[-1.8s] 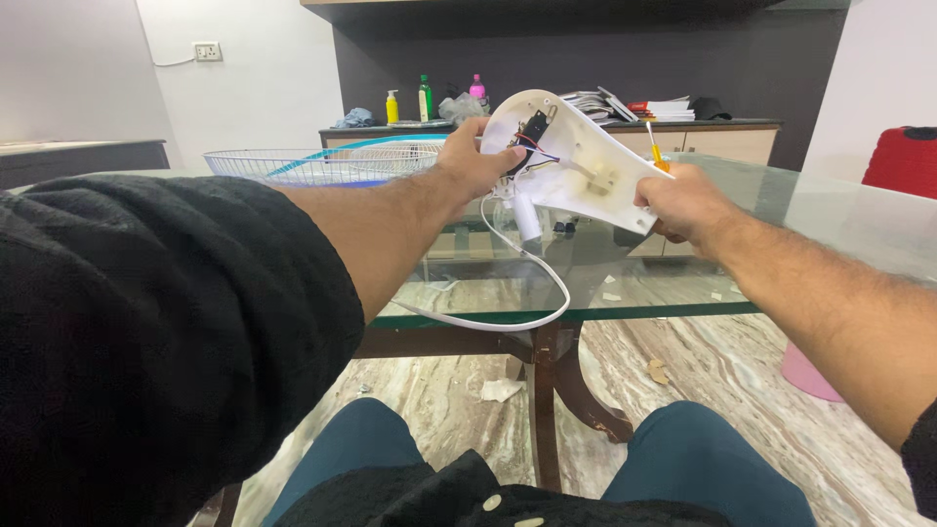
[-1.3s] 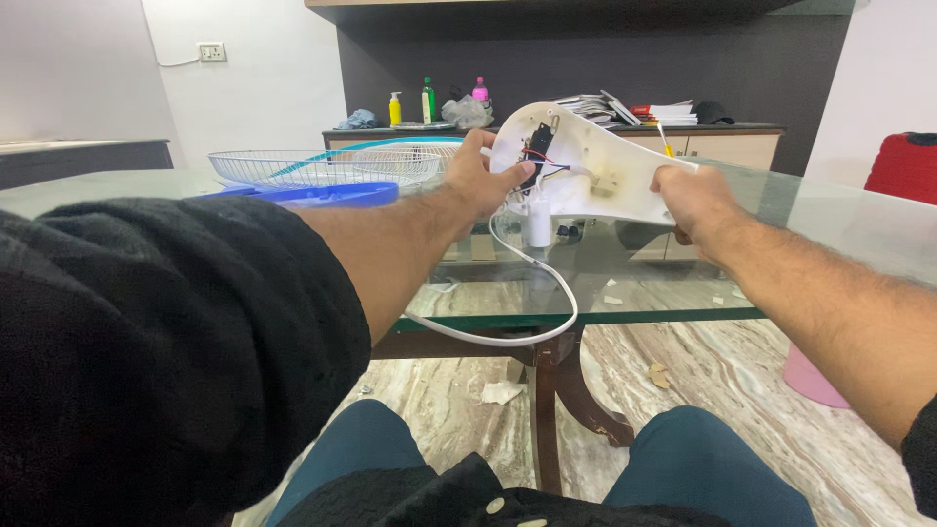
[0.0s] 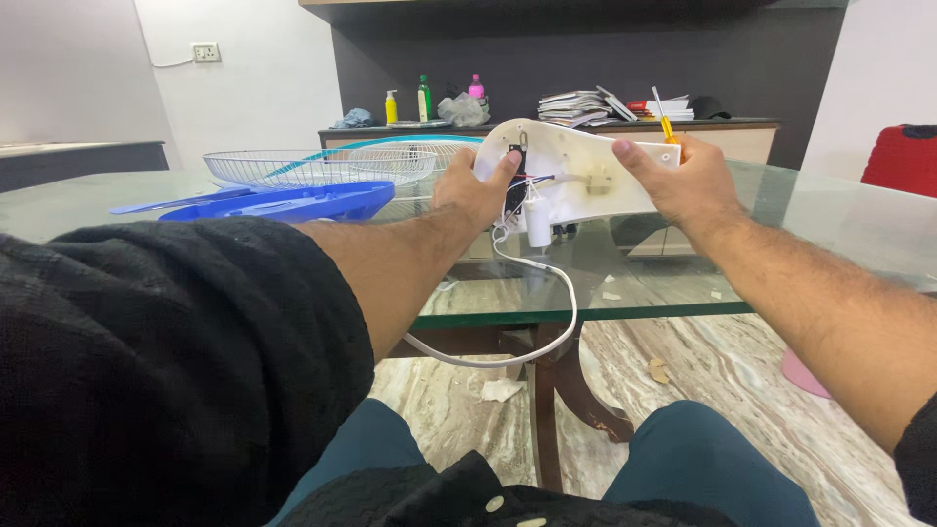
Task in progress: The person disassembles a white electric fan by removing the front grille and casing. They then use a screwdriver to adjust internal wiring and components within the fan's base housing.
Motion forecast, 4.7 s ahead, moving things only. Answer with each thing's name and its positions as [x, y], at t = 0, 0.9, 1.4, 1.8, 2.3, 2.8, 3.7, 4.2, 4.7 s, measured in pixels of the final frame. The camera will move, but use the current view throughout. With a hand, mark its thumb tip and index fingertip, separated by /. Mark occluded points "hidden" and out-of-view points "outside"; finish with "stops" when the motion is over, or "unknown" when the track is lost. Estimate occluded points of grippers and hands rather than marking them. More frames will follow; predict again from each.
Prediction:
white fan base housing: [578, 174] [579, 174] [581, 173] [581, 172] [585, 174] [597, 171] [595, 176] [625, 163] [625, 167]
yellow screwdriver: [666, 126] [672, 125] [682, 122] [681, 127] [680, 126] [698, 137] [677, 219] hidden hidden
black switch block: [517, 167] [514, 174] [522, 171] [521, 170] [523, 174] [544, 161] [537, 170] [553, 159] [552, 166]
left hand: [516, 159]/[485, 169] [521, 170]/[490, 175] [516, 160]/[496, 177] [520, 196]/[493, 172] [505, 182]/[483, 174] [504, 201]/[497, 182] [507, 216]/[504, 136] [517, 209]/[528, 133] [513, 212]/[523, 157]
right hand: [616, 147]/[639, 167] [625, 144]/[647, 174] [640, 128]/[653, 170] [639, 134]/[655, 175] [639, 138]/[656, 179] [705, 131]/[690, 175] [725, 108]/[733, 133] [541, 170]/[564, 180] [546, 172]/[561, 175]

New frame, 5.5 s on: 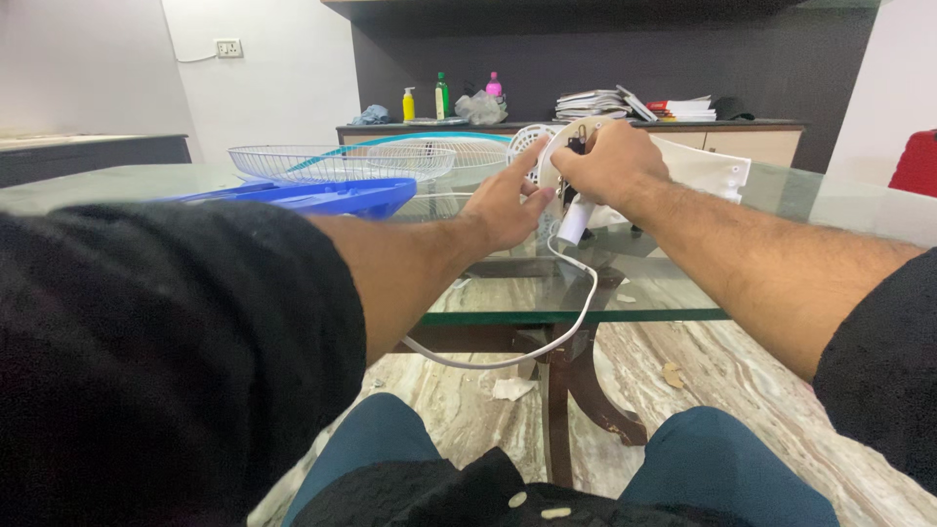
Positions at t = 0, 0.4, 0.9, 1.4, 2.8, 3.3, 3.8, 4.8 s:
black switch block: [574, 155] [563, 161] [554, 164] [555, 164] [559, 164] [556, 164] [560, 155] [575, 154]
left hand: [550, 190]/[543, 137] [541, 176]/[547, 180] [525, 176]/[533, 180] [527, 181]/[529, 181] [530, 173]/[528, 189] [531, 165]/[526, 192] [537, 171]/[528, 195] [584, 100]/[554, 124]
right hand: [558, 158]/[583, 171] [546, 175]/[567, 176] [542, 172]/[568, 172] [548, 167]/[566, 169] [543, 173]/[574, 174] [533, 172]/[571, 174] [543, 164]/[571, 166] [575, 171]/[568, 131]

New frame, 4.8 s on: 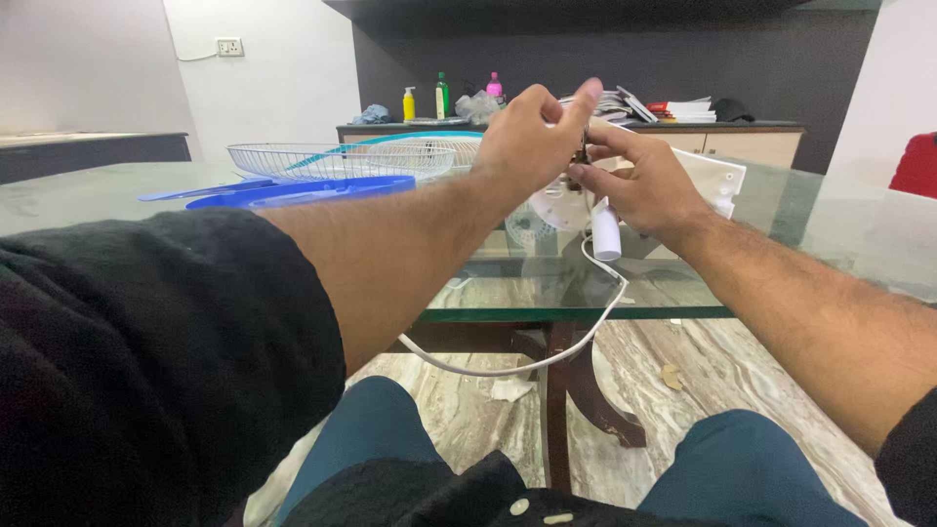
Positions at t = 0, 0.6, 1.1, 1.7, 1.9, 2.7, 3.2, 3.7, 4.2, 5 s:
white fan base housing: [666, 173] [660, 175] [660, 175] [646, 173] [645, 176] stops
black switch block: [578, 158] [571, 178] [581, 166] [577, 167] [578, 170] [581, 169] [575, 169] [577, 177] stops
left hand: [588, 105]/[558, 128] [564, 182]/[569, 194] [563, 196]/[562, 184] [543, 199]/[553, 174] [547, 201]/[552, 169] [551, 201]/[557, 169] [547, 190]/[552, 164] [548, 195]/[548, 167] [571, 180]/[542, 181] [554, 210]/[547, 189]
right hand: [578, 175]/[571, 135] [594, 182]/[586, 159] [586, 172]/[585, 179] [590, 170]/[590, 162] [587, 169]/[585, 158] [589, 168]/[587, 160] [585, 166]/[581, 162] [589, 178]/[598, 172] [582, 179]/[595, 190] [585, 188]/[589, 193]

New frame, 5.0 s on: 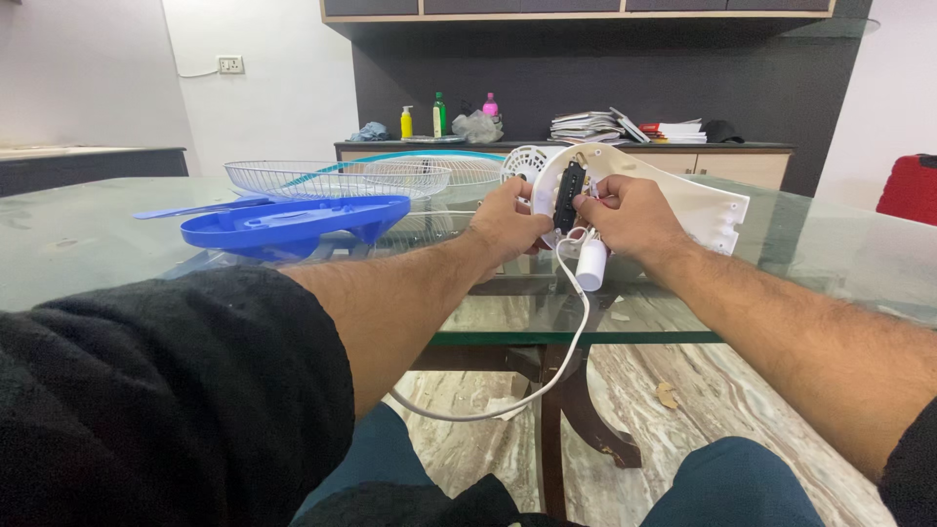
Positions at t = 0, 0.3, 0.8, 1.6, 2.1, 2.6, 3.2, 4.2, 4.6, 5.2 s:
white fan base housing: [641, 199] [641, 199] [638, 200] [639, 201] [634, 201] [638, 201] [637, 199] [635, 196] [634, 195] [619, 169]
black switch block: [568, 198] [571, 197] [565, 199] [567, 199] [561, 199] [562, 198] [563, 199] [565, 195] [564, 194] [544, 184]
left hand: [551, 226]/[543, 205] [562, 212]/[545, 208] [548, 207]/[543, 209] [562, 185]/[544, 215] [549, 175]/[543, 212] [562, 154]/[543, 212] [552, 174]/[544, 211] [543, 221]/[548, 210] [561, 203]/[548, 210] [539, 188]/[532, 185]
right hand: [580, 205]/[584, 210] [579, 202]/[581, 207] [576, 202]/[580, 214] [576, 199]/[581, 187] [569, 201]/[573, 187] [571, 201]/[575, 189] [573, 193]/[574, 209] [577, 193]/[574, 212] [576, 194]/[571, 208] [568, 174]/[568, 170]

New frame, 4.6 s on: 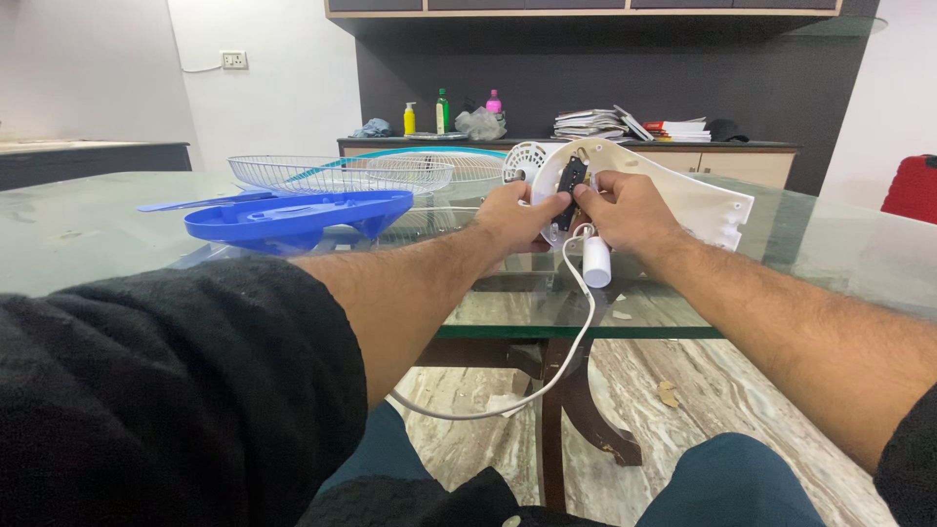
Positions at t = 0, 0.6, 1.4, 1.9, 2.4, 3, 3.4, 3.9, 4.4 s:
white fan base housing: [638, 193] [623, 167] [637, 177] [639, 183] stops
black switch block: [568, 192] [548, 181] [561, 180] stops
left hand: [565, 201]/[551, 207] [542, 186]/[535, 182] [533, 159]/[548, 188] [532, 162]/[551, 194] [539, 161]/[555, 193] [545, 163]/[561, 197] [540, 162]/[556, 194] stops
right hand: [580, 192]/[575, 206] [572, 171]/[572, 167] [573, 169]/[579, 174] [575, 180]/[577, 185] [581, 166]/[582, 175] [585, 168]/[588, 179] [583, 168]/[584, 178] [576, 162]/[580, 177] [579, 170]/[577, 180]

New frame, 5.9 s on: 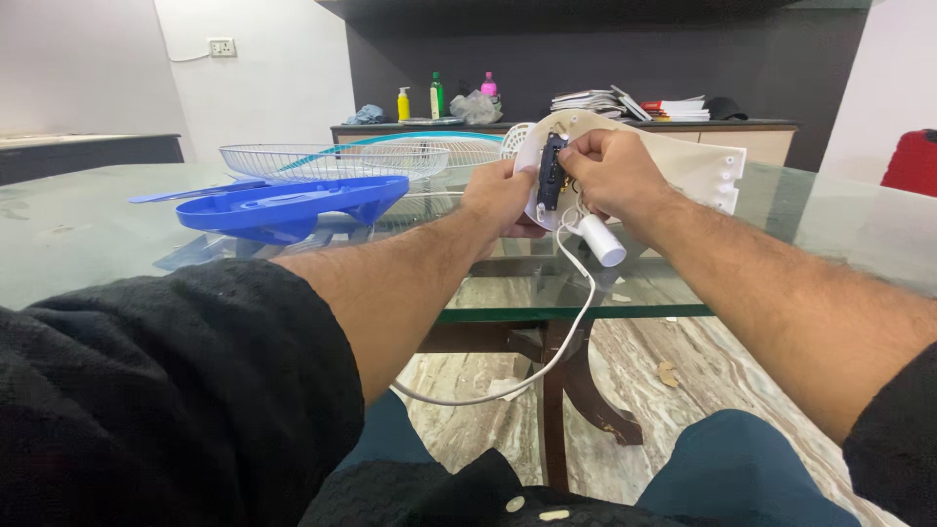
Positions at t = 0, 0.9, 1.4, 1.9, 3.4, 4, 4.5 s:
white fan base housing: [630, 168] [641, 173] [643, 177] [645, 175] [649, 182] [645, 180] [651, 174]
black switch block: [552, 171] [566, 170] [570, 171] [568, 171] [575, 167] [566, 175] [574, 174]
left hand: [535, 165]/[547, 173] [538, 143]/[553, 178] [541, 145]/[556, 178] [539, 148]/[555, 180] [549, 158]/[553, 167] [544, 158]/[548, 178] [551, 147]/[554, 185]
right hand: [561, 154]/[563, 168] [575, 136]/[583, 153] [585, 128]/[581, 162] [584, 132]/[578, 161] [556, 173]/[591, 166] [551, 179]/[578, 175] [557, 154]/[586, 156]

